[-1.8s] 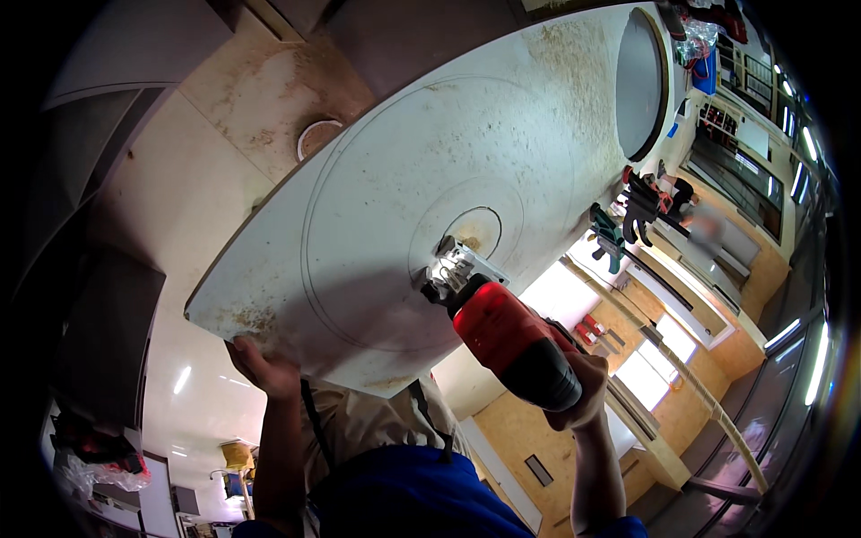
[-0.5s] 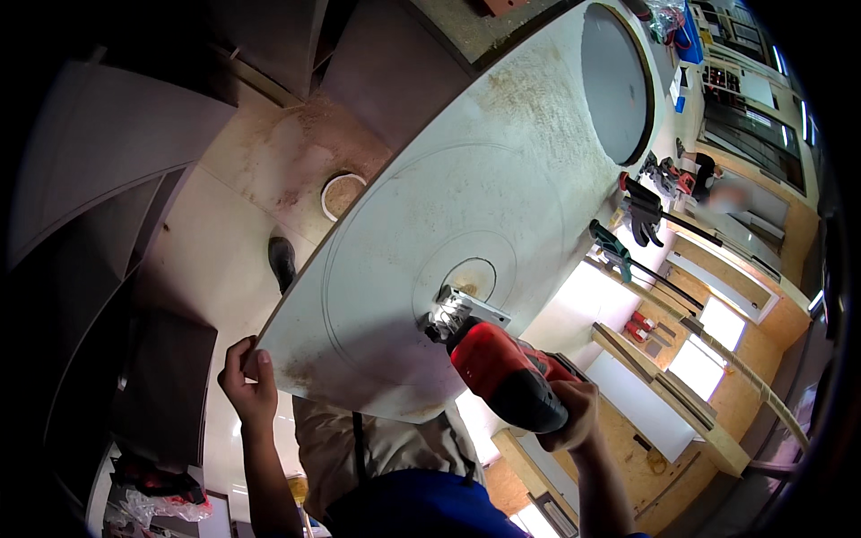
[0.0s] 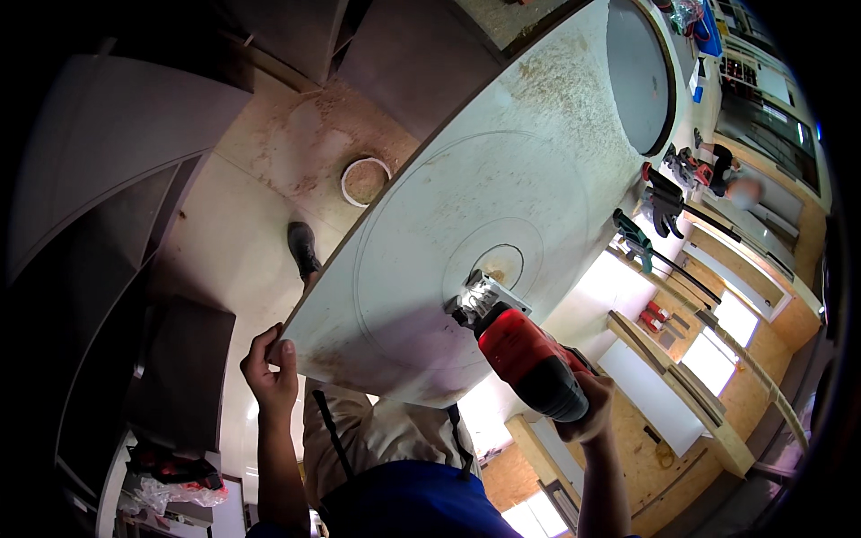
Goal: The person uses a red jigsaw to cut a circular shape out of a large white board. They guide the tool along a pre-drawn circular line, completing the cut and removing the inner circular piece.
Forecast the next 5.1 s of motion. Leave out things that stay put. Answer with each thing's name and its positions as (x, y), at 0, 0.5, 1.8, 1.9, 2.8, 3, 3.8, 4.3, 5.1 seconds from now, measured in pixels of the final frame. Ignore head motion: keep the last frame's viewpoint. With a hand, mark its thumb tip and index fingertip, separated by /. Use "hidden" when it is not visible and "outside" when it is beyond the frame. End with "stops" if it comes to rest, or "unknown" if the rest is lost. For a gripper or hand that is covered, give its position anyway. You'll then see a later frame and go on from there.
red and black jigsaw: (518, 352) (512, 352) (503, 353) (503, 351) (499, 350) (499, 350) (501, 338) (503, 337) (509, 361)
left hand: (287, 343)/(278, 330) (285, 339)/(277, 326) (276, 345)/(269, 330) (276, 346)/(269, 332) (274, 346)/(267, 333) (274, 347)/(268, 333) (273, 341)/(269, 331) (279, 342)/(274, 329) (436, 448)/(424, 405)
right hand: (558, 399)/(566, 392) (553, 401)/(554, 387) (531, 411)/(546, 410) (531, 417)/(542, 404) (528, 420)/(536, 402) (527, 420)/(537, 403) (524, 414)/(530, 391) (526, 411)/(532, 392) (520, 441)/(516, 399)

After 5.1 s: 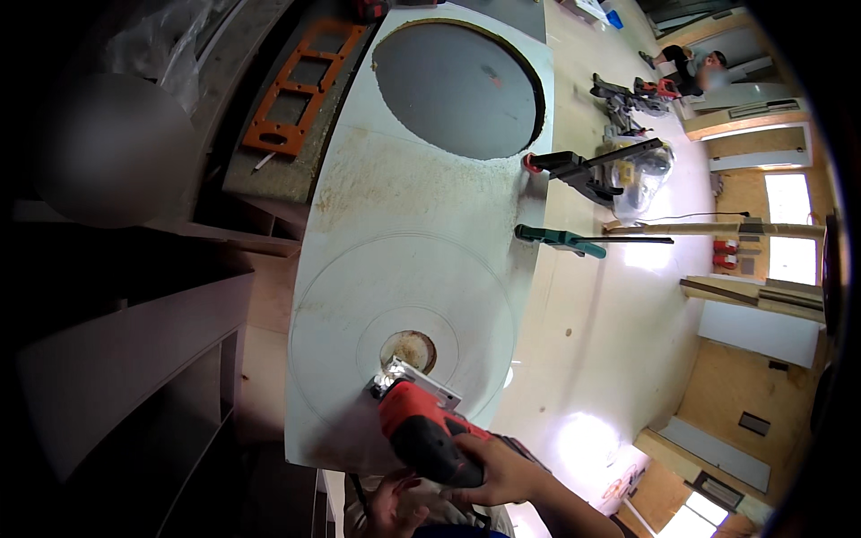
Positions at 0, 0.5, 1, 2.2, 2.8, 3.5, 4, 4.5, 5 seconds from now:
red and black jigsaw: (420, 424) (381, 481) (310, 513) (308, 536) outside (397, 521) (338, 454) (402, 419) (410, 410)
left hand: (416, 505)/(401, 472) (386, 515)/(360, 497) outside/(318, 525) outside outside outside (312, 495)/(308, 476) (382, 457)/(383, 442) (404, 465)/(388, 450)
right hand: (450, 491)/(448, 453) outside/(413, 514) outside outside/(458, 535) (535, 491)/(529, 476) (456, 485)/(452, 468) (458, 484)/(457, 468) (467, 428)/(476, 407) (470, 407)/(479, 386)

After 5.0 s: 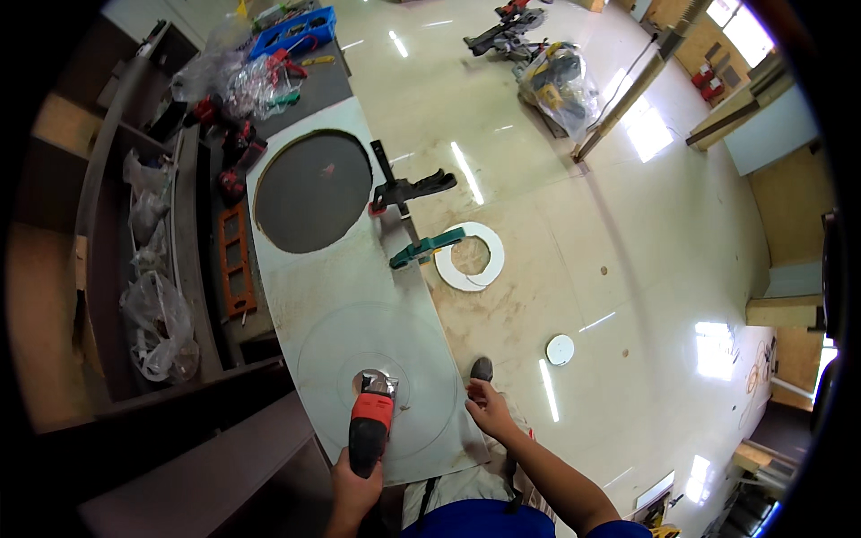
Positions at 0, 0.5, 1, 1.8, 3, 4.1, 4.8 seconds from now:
left hand: (378, 460)/(367, 452) (385, 457)/(372, 448) (383, 464)/(376, 455) (380, 463)/(381, 463) (378, 458)/(374, 454) (376, 470)/(355, 461) (380, 458)/(379, 453)
right hand: (465, 402)/(470, 381) (448, 389)/(457, 363) (453, 383)/(454, 368) (456, 379)/(449, 382) (459, 375)/(454, 385) (458, 375)/(454, 388) (458, 379)/(455, 374)

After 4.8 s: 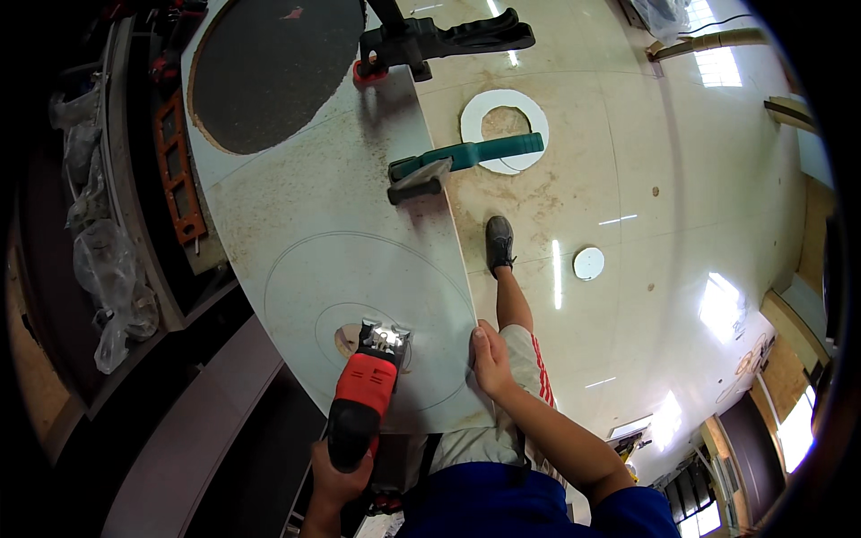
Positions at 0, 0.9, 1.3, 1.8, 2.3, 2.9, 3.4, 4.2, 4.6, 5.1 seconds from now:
right hand: (475, 331)/(471, 314) (477, 330)/(473, 312) (477, 331)/(475, 309) (480, 329)/(472, 344) (481, 328)/(476, 348) (481, 330)/(474, 347) (477, 333)/(471, 315) (482, 329)/(472, 346) (481, 331)/(466, 319) (480, 329)/(471, 345)

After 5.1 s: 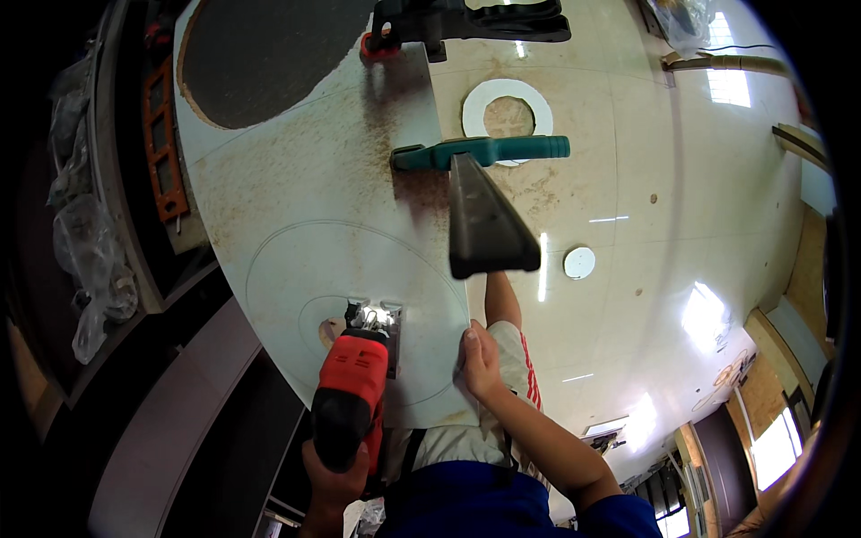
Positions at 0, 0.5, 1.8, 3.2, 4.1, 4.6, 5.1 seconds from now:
red and black jigsaw: (351, 378) (368, 381) (390, 380) (415, 382) (417, 379) (399, 366) (387, 358)
left hand: (354, 444)/(351, 443) (374, 454)/(350, 443) (417, 443)/(401, 444) (454, 445)/(414, 450) (458, 441)/(423, 446) (443, 420)/(418, 416) (407, 426)/(400, 389)
right hand: (472, 329)/(461, 344) (472, 331)/(455, 328) (475, 248)/(468, 228) (467, 254)/(457, 225) (478, 270)/(463, 231) (478, 357)/(455, 290) (440, 441)/(435, 395)

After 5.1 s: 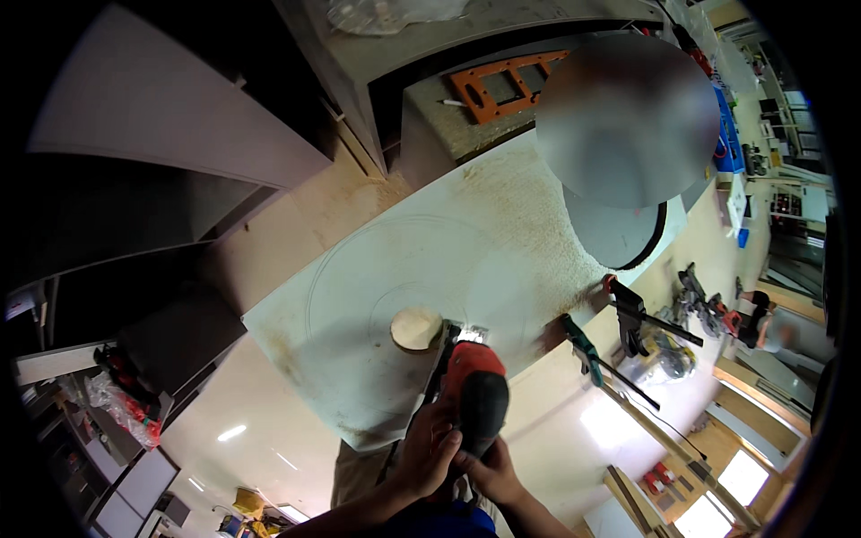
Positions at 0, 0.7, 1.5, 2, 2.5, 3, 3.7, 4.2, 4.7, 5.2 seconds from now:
red and black jigsaw: (471, 383) (471, 405) (467, 437) (468, 417) (467, 421) (471, 421) (480, 421) (483, 415) (487, 422) (491, 417)
left hand: (450, 435)/(438, 404) (293, 307)/(283, 299) (250, 318)/(247, 316) (246, 316)/(242, 318) (245, 313)/(241, 318) (242, 316)/(239, 321) (241, 314)/(239, 317) stops
right hand: (453, 458)/(459, 426) (459, 453)/(458, 453) (444, 500)/(464, 470) (439, 469)/(464, 446) (439, 477)/(465, 451) (445, 477)/(460, 452) (459, 479)/(465, 460) (464, 466)/(470, 444) (462, 473)/(467, 462) (474, 467)/(481, 437)

